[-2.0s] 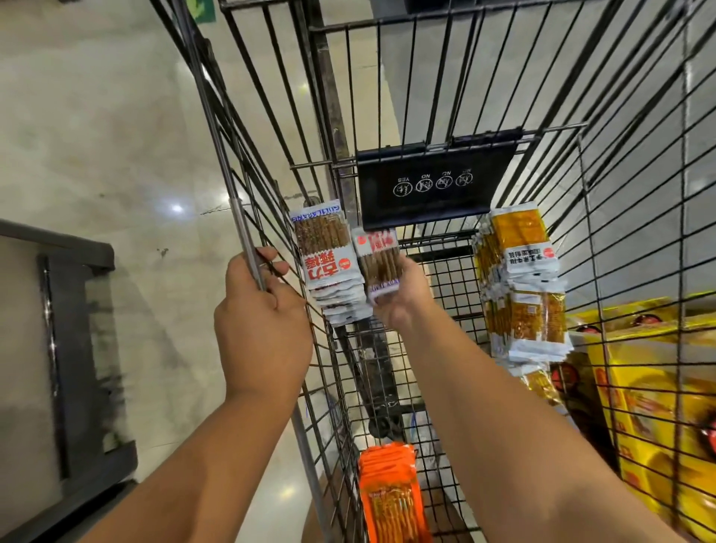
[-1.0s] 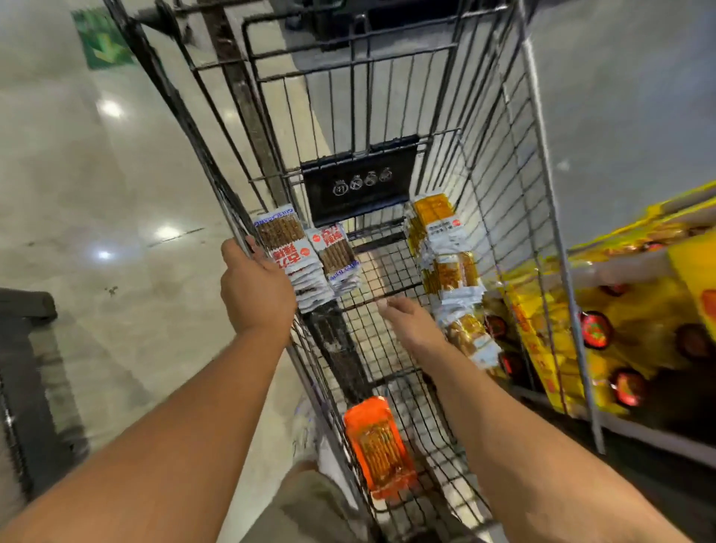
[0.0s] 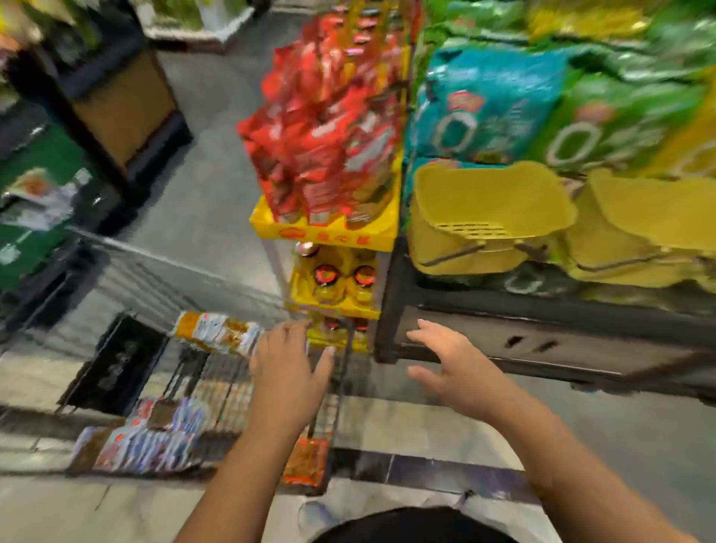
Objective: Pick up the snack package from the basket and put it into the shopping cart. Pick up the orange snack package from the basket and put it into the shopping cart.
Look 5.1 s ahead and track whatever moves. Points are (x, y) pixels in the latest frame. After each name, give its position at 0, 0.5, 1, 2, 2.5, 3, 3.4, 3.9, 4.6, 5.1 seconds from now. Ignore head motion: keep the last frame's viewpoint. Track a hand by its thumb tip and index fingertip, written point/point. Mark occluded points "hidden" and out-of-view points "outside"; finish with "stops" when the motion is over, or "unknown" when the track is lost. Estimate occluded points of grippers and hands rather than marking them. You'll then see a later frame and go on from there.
orange snack packet: hidden (680, 245) (680, 245) (642, 259) outside outside outside outside outside (617, 426)
white packet of brown snack sticks: hidden hidden (656, 239) (656, 239) (656, 239) (651, 271) (674, 238) outside (678, 265) (557, 479)
left hand: (328, 348)/(308, 332) (645, 316)/(589, 295) (704, 249)/(669, 222) (654, 222)/(621, 217) (656, 232)/(649, 217) (630, 264)/(668, 259) (675, 246)/(661, 245) outside (713, 257)/(664, 247) (595, 467)/(544, 437)
right hand: (409, 368)/(406, 329) outside/(710, 324) outside (667, 252)/(642, 244) outside outside outside outside outside/(706, 228) (604, 401)/(586, 405)

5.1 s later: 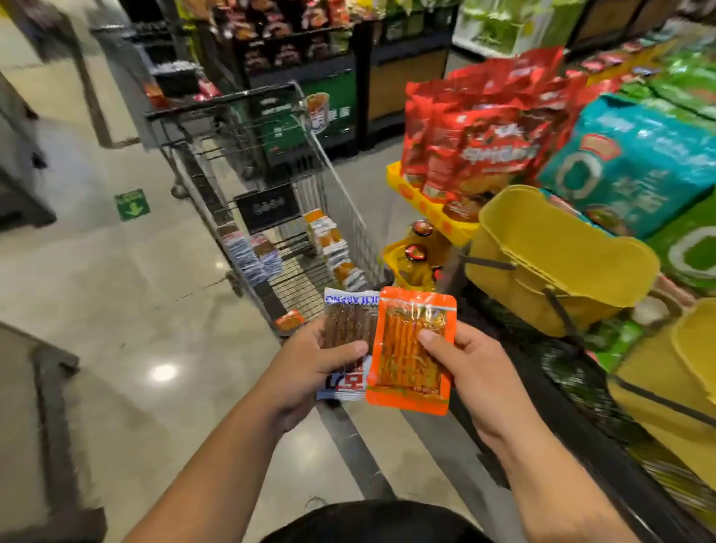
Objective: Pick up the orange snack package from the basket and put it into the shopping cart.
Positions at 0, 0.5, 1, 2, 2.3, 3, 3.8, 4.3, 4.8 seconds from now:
orange snack packet: (412, 350) (320, 311) (308, 243) (295, 318) (290, 324) stops
white packet of brown snack sticks: (349, 343) (239, 319) (235, 268) (242, 279) (237, 267) (256, 222) (263, 235) (255, 238) (243, 213)
left hand: (371, 350)/(370, 324) (245, 315)/(249, 302) (242, 262)/(241, 258) (249, 285)/(241, 282) (244, 272)/(236, 270) (255, 220)/(252, 220) (211, 222)/(216, 221) (210, 224)/(217, 211) (209, 223)/(212, 230)
right hand: (421, 334)/(411, 330) (322, 299)/(338, 268) (305, 234)/(307, 217) (297, 300)/(294, 293) (287, 304)/(285, 302) (269, 224)/(265, 231) (274, 238)/(274, 236) (265, 240)/(269, 238) (285, 250)/(296, 237)

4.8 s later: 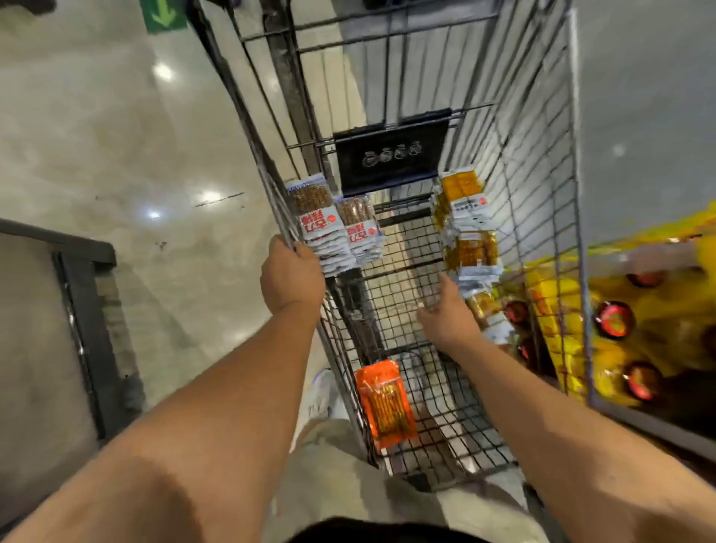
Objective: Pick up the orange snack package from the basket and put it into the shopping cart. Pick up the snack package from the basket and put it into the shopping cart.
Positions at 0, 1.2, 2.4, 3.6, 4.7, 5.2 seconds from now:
left hand: (290, 242)/(293, 249) outside unknown

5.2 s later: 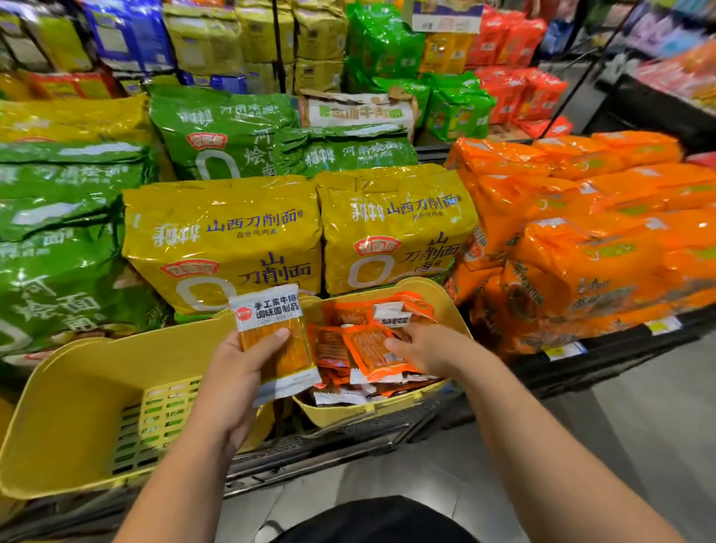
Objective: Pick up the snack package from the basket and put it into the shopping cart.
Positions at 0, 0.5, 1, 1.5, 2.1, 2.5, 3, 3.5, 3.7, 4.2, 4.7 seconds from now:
white packet of golden snack slices: (275, 343) (274, 343) (268, 351) (267, 356) (279, 357) (270, 425) outside hidden hidden hidden hidden
bunch of orange snack packets: (377, 350) (372, 348) (374, 357) (372, 315) (381, 301) (384, 338) (229, 513) outside hidden hidden hidden
left hand: (285, 333)/(285, 316) (289, 332)/(289, 316) (281, 340)/(280, 323) (276, 341)/(273, 327) (286, 344)/(283, 332) (265, 409)/(263, 390) outside unknown
right hand: (384, 339)/(405, 332) (376, 343)/(365, 330) (362, 364)/(394, 315) (371, 331)/(372, 301) (375, 306)/(376, 283) (382, 329)/(370, 307) (216, 478)/(203, 426) outside unknown

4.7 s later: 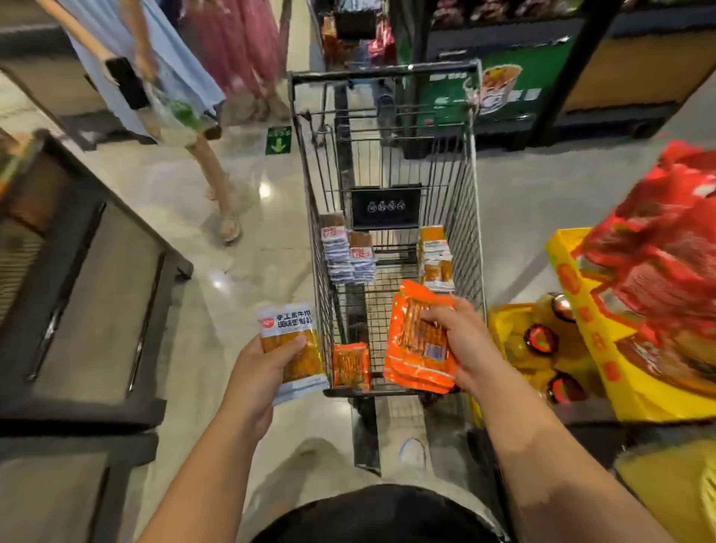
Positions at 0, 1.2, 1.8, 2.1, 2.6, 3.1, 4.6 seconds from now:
white packet of golden snack slices: (293, 353) (323, 279) (325, 275) (327, 280) (323, 273) (399, 279) (432, 301)
bunch of orange snack packets: (422, 338) (361, 350) (358, 360) (356, 364) (351, 367) stops
left hand: (303, 338)/(304, 325) (333, 291)/(320, 283) (331, 296)/(325, 279) (331, 302)/(325, 286) (328, 289)/(311, 279) (391, 278)/(390, 278) (326, 284)/(313, 279)
right hand: (419, 317)/(424, 301) (359, 340)/(361, 321) (354, 350)/(352, 333) (351, 344)/(352, 331) (385, 326)/(384, 329) (407, 303)/(409, 300) (413, 321)/(417, 307)

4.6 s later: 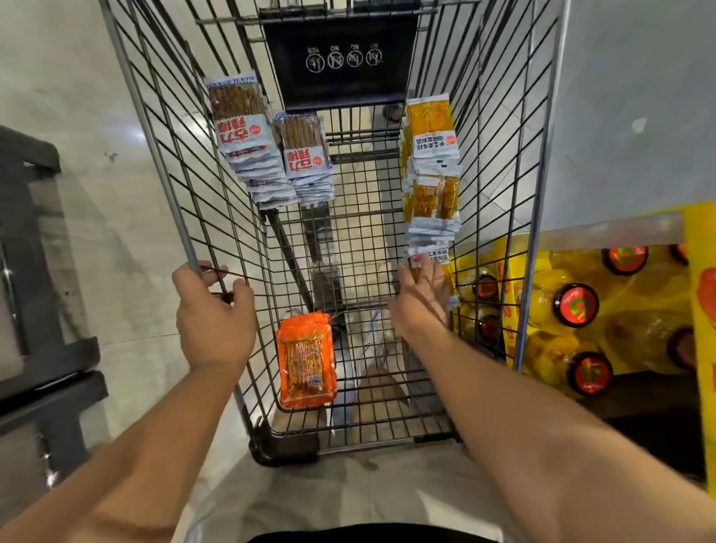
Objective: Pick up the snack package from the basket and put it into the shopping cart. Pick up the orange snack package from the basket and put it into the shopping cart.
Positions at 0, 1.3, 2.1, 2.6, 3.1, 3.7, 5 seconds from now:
white packet of golden snack slices: (431, 269) (431, 373) hidden hidden hidden hidden hidden
left hand: (236, 279)/(208, 271) (243, 343)/(204, 273) outside unknown
right hand: (398, 288)/(404, 259) (368, 516)/(462, 436) outside outside outside outside unknown

